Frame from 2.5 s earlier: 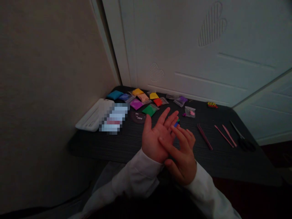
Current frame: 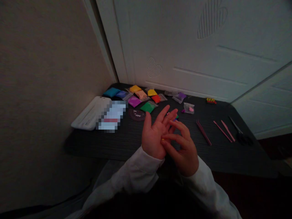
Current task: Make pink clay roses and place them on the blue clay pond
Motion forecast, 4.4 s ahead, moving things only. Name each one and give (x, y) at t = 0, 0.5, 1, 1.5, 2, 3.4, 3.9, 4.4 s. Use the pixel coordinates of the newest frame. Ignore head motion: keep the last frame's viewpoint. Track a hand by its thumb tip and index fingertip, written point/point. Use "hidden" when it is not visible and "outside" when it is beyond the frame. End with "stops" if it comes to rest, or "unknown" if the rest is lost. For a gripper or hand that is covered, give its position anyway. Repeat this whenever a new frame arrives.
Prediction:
tiny yellow clay ball: (163, 139) (177, 136) (174, 138) stops
small yellow clay lump: hidden (158, 133) (158, 133) (173, 147) (174, 149) (174, 147) (155, 132) (164, 139)
left hand: (149, 112)/(169, 106) (140, 113)/(150, 110) (160, 135)/(160, 132) (174, 148)/(173, 147) (176, 151)/(174, 140) (174, 148)/(172, 141) (158, 134)/(155, 129) (166, 142)/(163, 138)
right hand: (164, 143)/(163, 139) (179, 137)/(177, 134) (175, 140)/(174, 135) (178, 156)/(177, 147) (177, 155)/(176, 150) (179, 153)/(177, 151) (181, 154)/(186, 153) (180, 151)/(179, 148)

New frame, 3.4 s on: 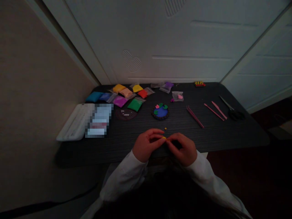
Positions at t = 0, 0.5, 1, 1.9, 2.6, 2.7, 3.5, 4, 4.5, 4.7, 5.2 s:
small yellow clay lump: (164, 138) (145, 128) (154, 133) (161, 136) (161, 134) (160, 134) (157, 134) (155, 133) (143, 120) stops
tiny yellow clay ball: hidden hidden hidden hidden hidden hidden (180, 124) (178, 126) (176, 128) (175, 127) (176, 123)
left hand: (164, 139)/(163, 132) (147, 129)/(145, 124) (155, 135)/(153, 132) (162, 139)/(160, 135) (162, 136)/(161, 133) (162, 136)/(161, 133) unknown
right hand: (170, 143)/(168, 141) (172, 143)/(177, 142) (171, 141)/(169, 138) (171, 140)/(168, 138) (173, 135)/(173, 133) (174, 134)/(172, 133) (176, 128)/(177, 130) (181, 125)/(181, 127) (176, 128)/(177, 126) (177, 130)/(174, 127) (181, 137)/(176, 124)

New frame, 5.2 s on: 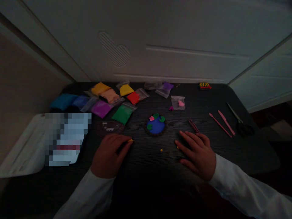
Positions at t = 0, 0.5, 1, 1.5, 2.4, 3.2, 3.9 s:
small yellow clay lump: (130, 141) (149, 152) (155, 157) (147, 146) (134, 143) (133, 141) (132, 139)
left hand: (131, 146)/(131, 140) (148, 156)/(146, 152) (157, 161)/(155, 158) (144, 148)/(144, 145) (133, 146)/(133, 140) (134, 147)/(136, 139) (153, 155)/(155, 148)
right hand: (181, 163)/(176, 144) (168, 153)/(164, 148) (162, 157)/(159, 156) (190, 149)/(186, 147) (179, 149)/(179, 148) (181, 152)/(179, 147) (185, 152)/(182, 151)

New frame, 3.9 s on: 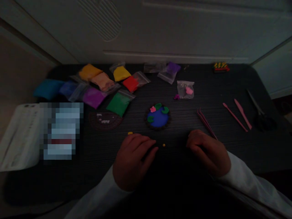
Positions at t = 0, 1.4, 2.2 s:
tiny yellow clay ball: (164, 145) (148, 140) (154, 148)
left hand: (154, 151)/(157, 143) (144, 145)/(147, 139) (147, 152)/(151, 145)
right hand: (192, 149)/(188, 149) (185, 156)/(183, 151) (211, 145)/(205, 139)

